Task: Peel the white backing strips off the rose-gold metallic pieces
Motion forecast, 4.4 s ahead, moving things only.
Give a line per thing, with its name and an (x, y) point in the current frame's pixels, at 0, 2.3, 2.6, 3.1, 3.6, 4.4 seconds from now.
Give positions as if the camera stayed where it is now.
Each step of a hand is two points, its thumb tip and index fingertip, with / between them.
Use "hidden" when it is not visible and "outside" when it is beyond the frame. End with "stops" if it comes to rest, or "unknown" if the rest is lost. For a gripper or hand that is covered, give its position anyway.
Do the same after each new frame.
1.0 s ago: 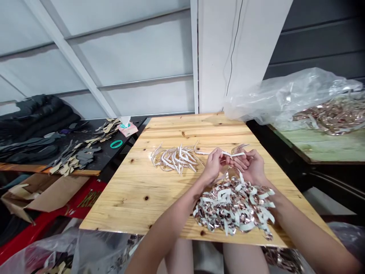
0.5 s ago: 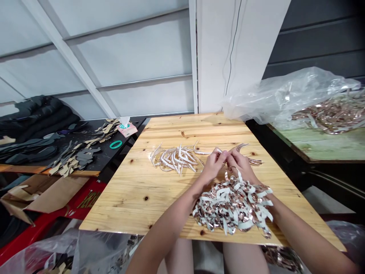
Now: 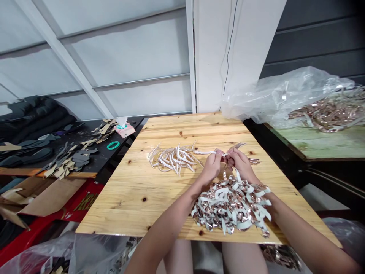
rose-gold metallic strip: (225, 155) (221, 153) (224, 154) (228, 154) (232, 157) (245, 153)
white backing strip: hidden (204, 157) (208, 159) (209, 158) (211, 155) (211, 158)
left hand: (221, 150)/(225, 159) (218, 150)/(220, 156) (222, 152)/(226, 161) (221, 150)/(228, 159) (234, 157)/(231, 164) (230, 158)/(232, 167)
right hand: (227, 151)/(230, 158) (221, 153)/(222, 160) (222, 154)/(225, 161) (237, 147)/(245, 154) (235, 152)/(243, 160) (254, 144)/(262, 153)

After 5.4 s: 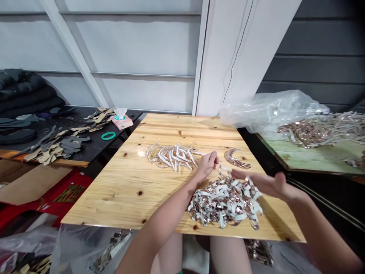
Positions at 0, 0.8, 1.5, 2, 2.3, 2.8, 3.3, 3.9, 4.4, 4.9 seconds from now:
rose-gold metallic strip: hidden (227, 138) (211, 154) (214, 156) (214, 157) (217, 158) (221, 159) (223, 158) (227, 156) (218, 156)
left hand: (216, 151)/(218, 163) (224, 156)/(226, 154) (219, 151)/(220, 152) (218, 150)/(221, 156) (215, 148)/(220, 153) (219, 151)/(210, 161) (223, 156)/(220, 164) (223, 154)/(221, 163) (217, 149)/(218, 159) (215, 150)/(217, 160)
right hand: (267, 173)/(235, 176) (234, 144)/(232, 143) (219, 157)/(215, 160) (218, 158)/(213, 156) (218, 157)/(216, 159) (220, 158)/(218, 160) (221, 160)/(219, 162) (225, 157)/(226, 161) (239, 152)/(240, 159) (219, 156)/(221, 164)

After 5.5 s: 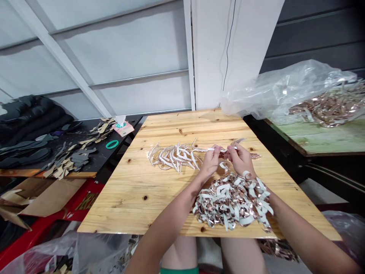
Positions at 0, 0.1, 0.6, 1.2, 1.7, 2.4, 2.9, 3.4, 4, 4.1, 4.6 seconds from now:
rose-gold metallic strip: (224, 151) (224, 150) (231, 149) (232, 152) (228, 147) (225, 150) (232, 151) (231, 154) (249, 146) (254, 144) (264, 183)
left hand: (221, 146)/(226, 153) (221, 146)/(226, 153) (217, 143)/(223, 154) (230, 153)/(228, 159) (219, 145)/(218, 150) (224, 149)/(225, 155) (222, 146)/(226, 155) (230, 152)/(231, 158) (234, 156)/(235, 167) (233, 156)/(234, 166) (208, 142)/(211, 145)
right hand: (228, 146)/(229, 155) (229, 145)/(230, 154) (243, 140)/(244, 149) (241, 141)/(243, 150) (259, 133)/(250, 143) (222, 151)/(226, 159) (239, 142)/(245, 151) (234, 148)/(242, 156) (256, 141)/(263, 148) (267, 139)/(274, 147) (260, 195)/(236, 177)

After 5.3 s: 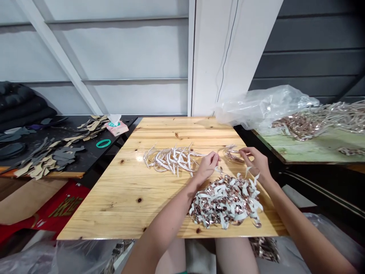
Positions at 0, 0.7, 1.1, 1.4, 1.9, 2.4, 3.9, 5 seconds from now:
rose-gold metallic strip: (233, 150) (212, 156) (212, 155) (213, 157) (212, 157) (213, 157) (213, 157) (217, 158)
left hand: (220, 155)/(221, 162) (213, 150)/(213, 155) (220, 153)/(216, 156) (219, 153)/(216, 157) (217, 152)/(215, 156) (218, 152)/(214, 157) (218, 152)/(214, 158) (222, 158)/(222, 161)
right hand: (241, 152)/(240, 152) (218, 156)/(218, 161) (219, 158)/(216, 163) (219, 159)/(217, 164) (218, 157)/(215, 162) (220, 154)/(217, 158) (218, 156)/(219, 158) (221, 158)/(223, 160)

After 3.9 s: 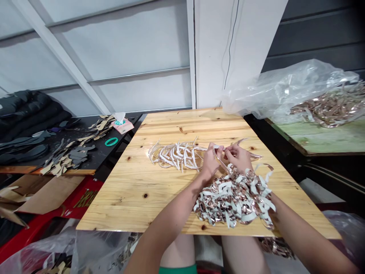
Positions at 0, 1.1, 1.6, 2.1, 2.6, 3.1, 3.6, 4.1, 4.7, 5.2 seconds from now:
rose-gold metallic strip: (218, 151) (223, 153) (224, 152) (224, 154) (225, 149) (227, 146) (233, 151) (229, 149) (223, 150) (230, 152)
left hand: (224, 146)/(220, 152) (229, 152)/(229, 156) (227, 147)/(226, 154) (224, 147)/(224, 153) (224, 153)/(229, 150) (223, 146)/(224, 150) (218, 141)/(217, 151) (223, 143)/(222, 149) (221, 143)/(219, 152) (232, 151)/(231, 154)
right hand: (224, 150)/(225, 152) (227, 152)/(230, 154) (233, 152)/(234, 154) (237, 144)/(240, 147) (226, 157)/(228, 161) (226, 160)/(228, 161) (247, 139)/(241, 138) (231, 145)/(228, 152) (226, 153)/(228, 159) (230, 147)/(231, 154)

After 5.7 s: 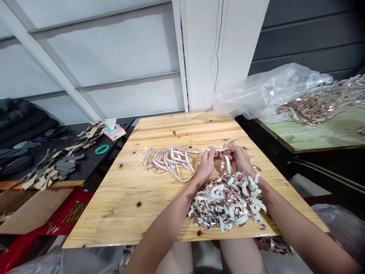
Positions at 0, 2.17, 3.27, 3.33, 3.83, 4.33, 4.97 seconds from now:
rose-gold metallic strip: (221, 151) (221, 150) (229, 148) (227, 148) (223, 152) stops
left hand: (215, 147)/(217, 155) (220, 147)/(220, 155) (212, 145)/(217, 149) (211, 145)/(217, 149) (216, 149)/(219, 154) (221, 153)/(222, 162) (219, 152)/(224, 159)
right hand: (227, 145)/(231, 153) (220, 150)/(225, 154) (252, 136)/(244, 147) (251, 136)/(242, 147) (220, 152)/(224, 156) (223, 150)/(227, 157) (228, 148)/(232, 155)

